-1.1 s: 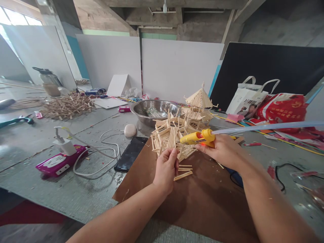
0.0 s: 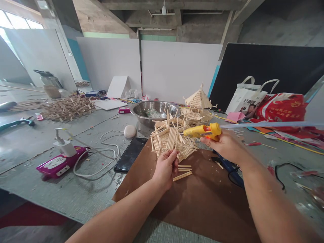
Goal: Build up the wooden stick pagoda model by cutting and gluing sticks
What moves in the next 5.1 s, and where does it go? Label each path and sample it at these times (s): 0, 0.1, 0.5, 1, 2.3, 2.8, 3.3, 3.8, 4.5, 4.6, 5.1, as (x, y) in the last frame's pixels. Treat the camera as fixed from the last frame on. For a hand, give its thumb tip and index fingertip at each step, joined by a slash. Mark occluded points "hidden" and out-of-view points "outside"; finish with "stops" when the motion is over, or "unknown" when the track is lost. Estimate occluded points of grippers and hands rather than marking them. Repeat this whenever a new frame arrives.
yellow hot glue gun: (205, 130) (203, 130) (200, 130) (200, 130) (200, 130) (200, 129) (199, 130) (202, 128) (230, 115) (237, 113) (244, 109)
left hand: (179, 150)/(177, 155) (179, 150)/(177, 155) (178, 149)/(178, 154) (178, 149)/(177, 154) (178, 149)/(173, 157) (178, 149)/(173, 157) (178, 149)/(173, 157) (178, 149)/(173, 156) (195, 172)/(194, 176) (197, 182)/(199, 186) (195, 185)/(198, 189)
right hand: (202, 138)/(204, 141) (200, 137)/(202, 140) (196, 137)/(198, 137) (196, 137)/(197, 136) (196, 137)/(197, 137) (196, 136)/(197, 137) (196, 137)/(197, 136) (198, 135)/(200, 135) (224, 121)/(218, 126) (230, 118)/(223, 122) (237, 115)/(229, 120)

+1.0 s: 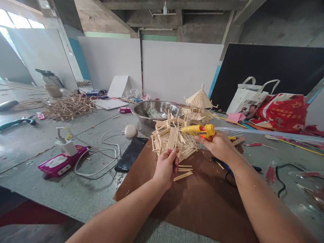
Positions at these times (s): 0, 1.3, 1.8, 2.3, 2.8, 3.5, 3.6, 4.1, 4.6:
yellow hot glue gun: (201, 130) (201, 130) (201, 129) (200, 130) (203, 128) (231, 115) (239, 113) (246, 110) (242, 111)
left hand: (178, 149)/(177, 154) (178, 148)/(173, 156) (179, 149)/(174, 157) (179, 149)/(174, 156) (179, 149)/(174, 156) (196, 172)/(195, 176) (198, 182)/(199, 186) (195, 185)/(199, 189) (195, 184)/(198, 189)
right hand: (197, 137)/(197, 136) (197, 136)/(198, 137) (197, 136)/(198, 137) (197, 137)/(197, 136) (199, 134)/(200, 135) (225, 121)/(220, 126) (232, 118)/(224, 122) (239, 115)/(230, 121) (236, 116)/(228, 121)

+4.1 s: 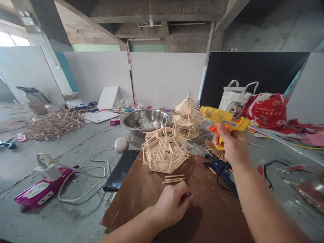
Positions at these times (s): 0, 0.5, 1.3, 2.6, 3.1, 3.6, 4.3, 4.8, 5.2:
yellow hot glue gun: (224, 119) (222, 120) (214, 123) (209, 158) (189, 182) (184, 185) stops
left hand: (188, 197)/(192, 201) (188, 196)/(191, 201) (191, 203)/(194, 208) (201, 222)/(199, 224) (197, 215)/(197, 219) (199, 217)/(192, 225) stops
right hand: (219, 125)/(213, 130) (217, 126)/(212, 130) (211, 128)/(207, 132) (200, 161)/(195, 158) (181, 189)/(178, 178) (178, 193)/(175, 181) stops

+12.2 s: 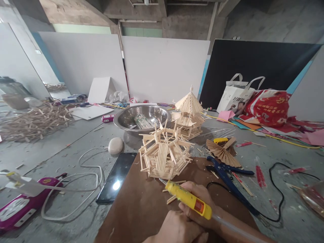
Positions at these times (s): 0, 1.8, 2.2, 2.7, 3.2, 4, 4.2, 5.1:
yellow hot glue gun: (188, 199) (231, 152) (236, 148) (237, 151) (238, 154) (238, 157) stops
left hand: (204, 230)/(194, 242) (185, 198)/(185, 179) (183, 194)/(182, 178) (181, 193)/(180, 178) (184, 198)/(184, 177) (188, 200)/(188, 177) (186, 199)/(189, 183) (186, 194)/(190, 194)
right hand: (182, 207)/(180, 197) (227, 155)/(230, 161) (233, 146)/(234, 146) unknown

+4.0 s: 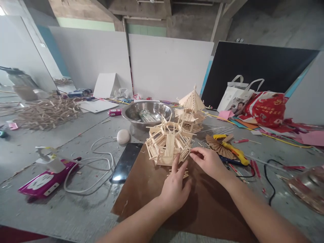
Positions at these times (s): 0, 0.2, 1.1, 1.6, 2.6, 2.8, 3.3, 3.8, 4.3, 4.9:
left hand: (189, 181)/(190, 163) (187, 180)/(190, 167) (188, 177)/(191, 177) (188, 181)/(189, 183) stops
right hand: (193, 155)/(190, 153) (191, 160)/(189, 162) (190, 172)/(188, 172) (189, 175)/(187, 176) (182, 142)/(179, 140) (182, 143)/(178, 139) (180, 146)/(177, 141) stops

